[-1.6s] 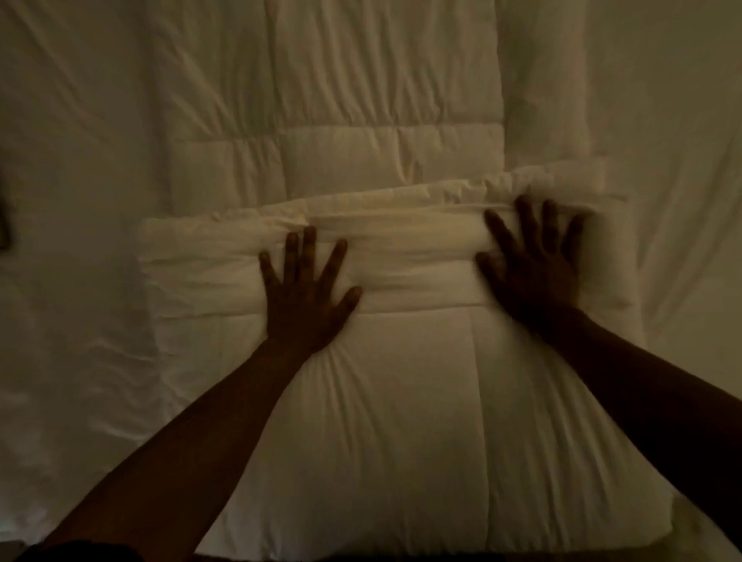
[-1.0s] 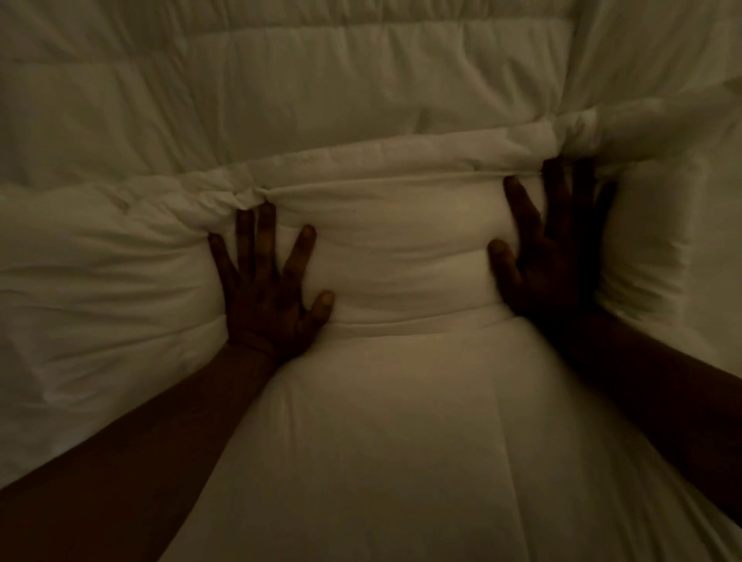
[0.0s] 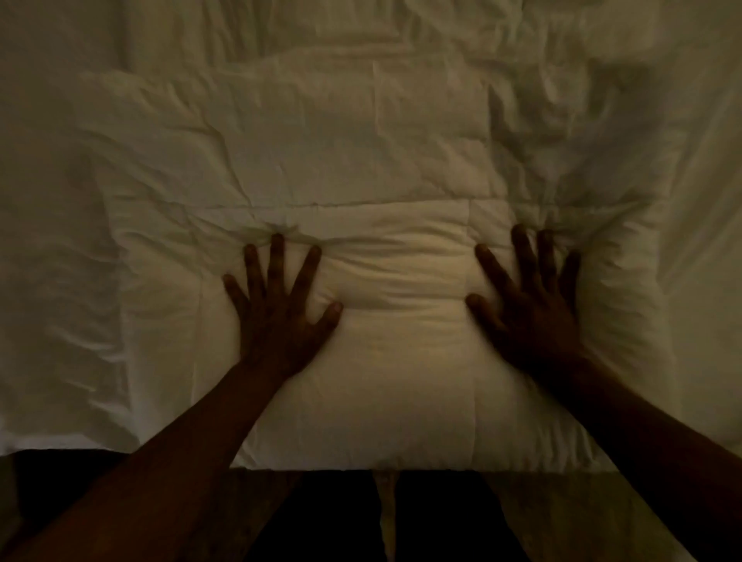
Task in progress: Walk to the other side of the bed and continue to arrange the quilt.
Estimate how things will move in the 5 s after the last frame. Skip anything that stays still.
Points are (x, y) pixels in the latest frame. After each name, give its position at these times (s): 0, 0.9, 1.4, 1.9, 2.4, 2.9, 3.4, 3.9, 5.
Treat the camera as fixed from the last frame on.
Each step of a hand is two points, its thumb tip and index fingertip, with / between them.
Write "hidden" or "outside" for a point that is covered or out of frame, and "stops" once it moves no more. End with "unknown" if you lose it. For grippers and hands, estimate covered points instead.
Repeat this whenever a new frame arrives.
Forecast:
white quilt: (388, 220) (390, 214) (384, 225) (386, 262) (394, 258) (376, 450) outside outside outside
left hand: (337, 304)/(309, 250) (314, 339)/(289, 294) (262, 437)/(285, 441) (231, 436)/(261, 411) (199, 469)/(229, 430) outside/(203, 553) outside outside outside
right hand: (475, 298)/(487, 247) (476, 332)/(485, 298) (504, 423)/(468, 456) (565, 443)/(507, 417) (627, 497)/(539, 433) outside outside outside outside

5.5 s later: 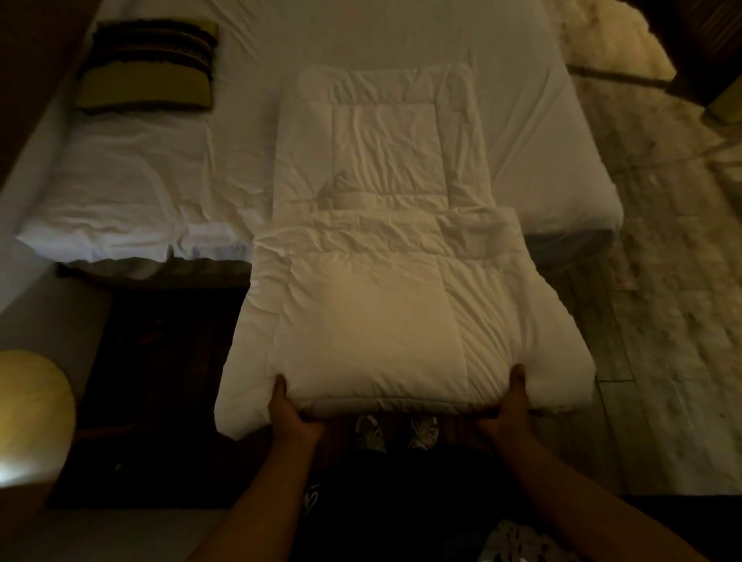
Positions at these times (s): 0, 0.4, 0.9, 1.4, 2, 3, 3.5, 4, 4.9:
white quilt: (394, 255) (396, 227) (385, 166) (379, 132) (379, 91) (372, 110) (374, 117) (374, 125) (373, 130)
left hand: (286, 370)/(302, 365) (286, 312)/(296, 321) (288, 192)/(287, 218) (304, 102)/(295, 121) (308, 18)/(305, 28) (350, 78)/(338, 65) (350, 102)/(341, 88) (348, 91)/(337, 80) (356, 142)/(343, 128)
right hand: (518, 358)/(490, 379) (504, 306)/(482, 315) (476, 192)/(473, 205) (460, 90)/(464, 102) (441, 9)/(446, 20) (413, 79)/(419, 64) unknown

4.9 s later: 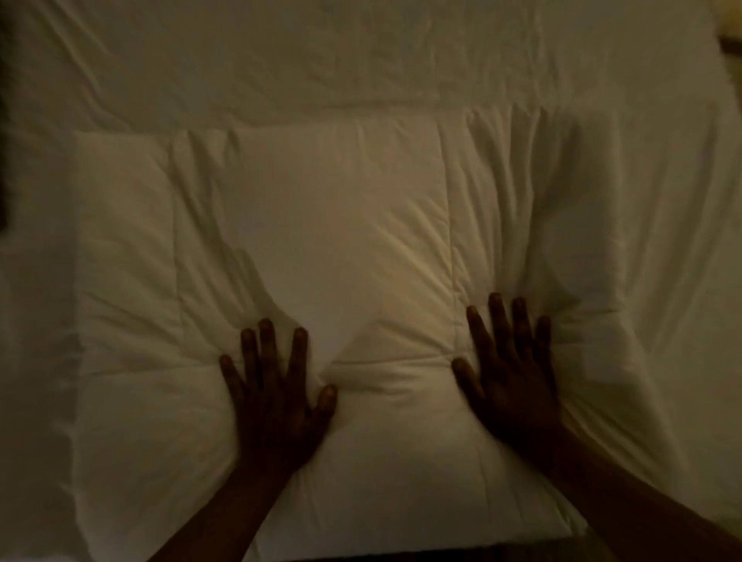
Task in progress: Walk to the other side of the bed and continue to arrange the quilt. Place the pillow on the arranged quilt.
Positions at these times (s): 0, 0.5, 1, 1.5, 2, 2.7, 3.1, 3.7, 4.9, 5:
white quilt: (365, 336) (372, 327) (379, 318) (373, 311) (414, 241) stops

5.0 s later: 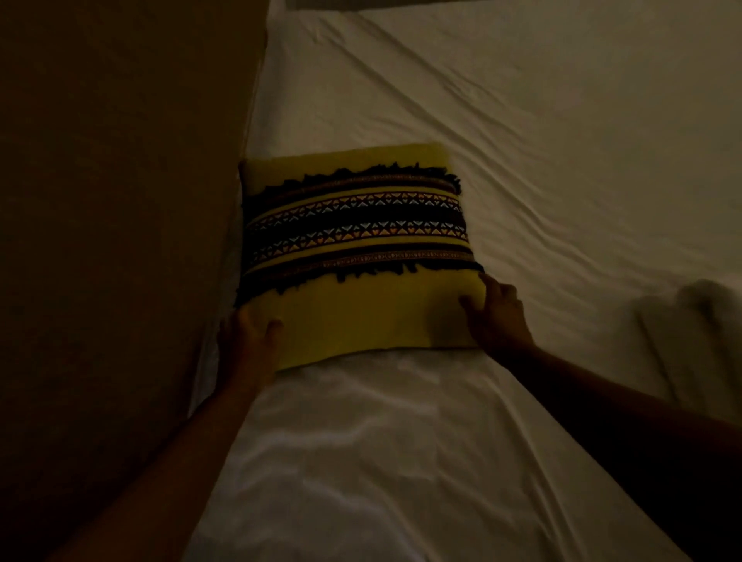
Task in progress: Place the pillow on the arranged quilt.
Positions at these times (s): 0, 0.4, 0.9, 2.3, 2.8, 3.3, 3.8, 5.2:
white quilt: (698, 353) (698, 353) (698, 353) (698, 353) (698, 353) (698, 353) (698, 353) (669, 433)
yellow pillow with black patterned band: (357, 255) (355, 261) (359, 291) (687, 165) (657, 184) (716, 180) (741, 161) (741, 161)
left hand: (278, 320)/(245, 311) (280, 246)/(259, 256) (283, 280)/(268, 284) (723, 174)/(630, 175) (692, 218)/(597, 203) (737, 222)/(645, 235) outside/(703, 361) outside/(727, 455)
right hand: (462, 297)/(483, 276) (447, 237)/(479, 254) (460, 248)/(482, 265) outside outside outside outside outside

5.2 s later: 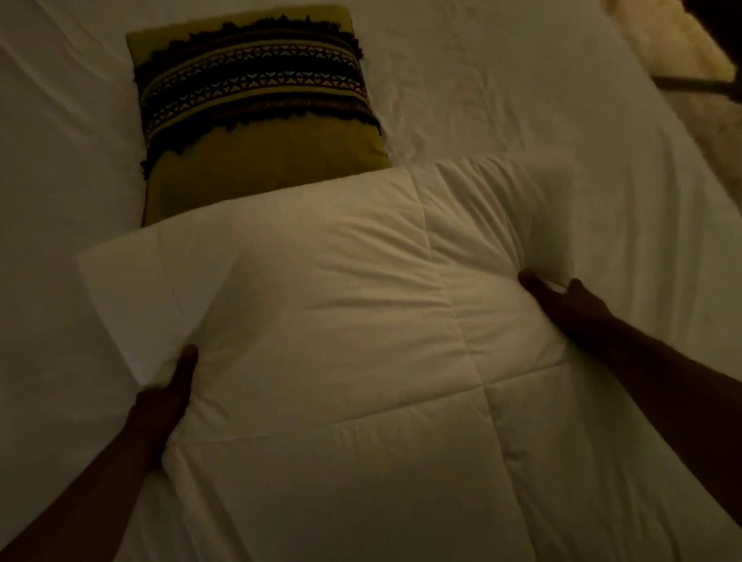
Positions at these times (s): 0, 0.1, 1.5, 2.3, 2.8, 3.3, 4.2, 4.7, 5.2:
white quilt: (377, 371) (378, 371) (373, 411) outside outside outside outside outside outside
left hand: (194, 345)/(176, 391) (192, 346)/(180, 389) (80, 398)/(87, 434) unknown
right hand: (524, 270)/(573, 285) (521, 272)/(573, 282) (555, 261)/(597, 298) outside/(28, 488) unknown

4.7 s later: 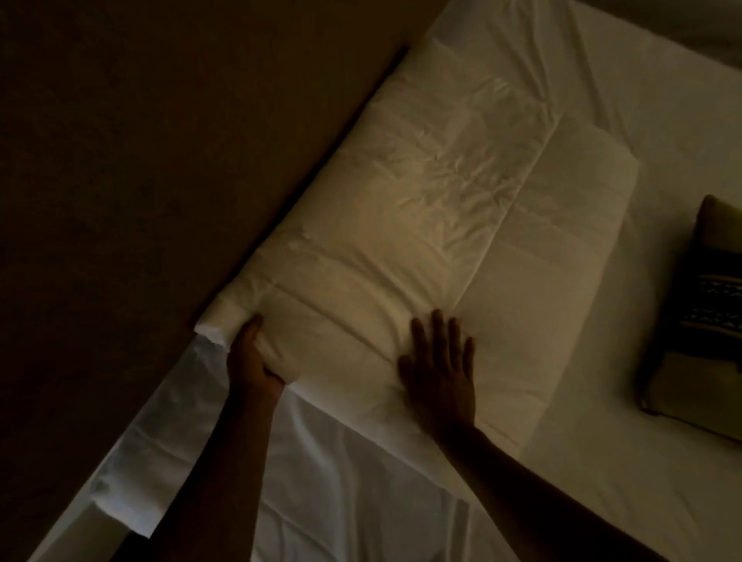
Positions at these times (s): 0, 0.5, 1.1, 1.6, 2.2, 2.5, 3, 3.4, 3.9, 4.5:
white quilt: (423, 267) (427, 270) (434, 280) (429, 272) (441, 250) (427, 256) (423, 278) stops
yellow pillow with black patterned band: (698, 324) (698, 324) (698, 324) (698, 324) (698, 324) (698, 324) (698, 324) (698, 324) (698, 324) outside
left hand: (261, 314)/(259, 307) (236, 337)/(199, 345) (403, 253)/(397, 209) (420, 210)/(404, 175) (446, 210)/(444, 174) (425, 233)/(416, 208) (353, 346)/(347, 301) (413, 317)/(395, 278) (554, 379)/(555, 331) (717, 388)/(647, 357)
right hand: (406, 360)/(423, 321) (418, 430)/(433, 391) (490, 302)/(519, 273) (505, 270)/(537, 245) (505, 240)/(531, 219) (515, 267)/(537, 246) (460, 393)/(491, 366) (490, 403)/(515, 373) (632, 429)/(661, 406) outside

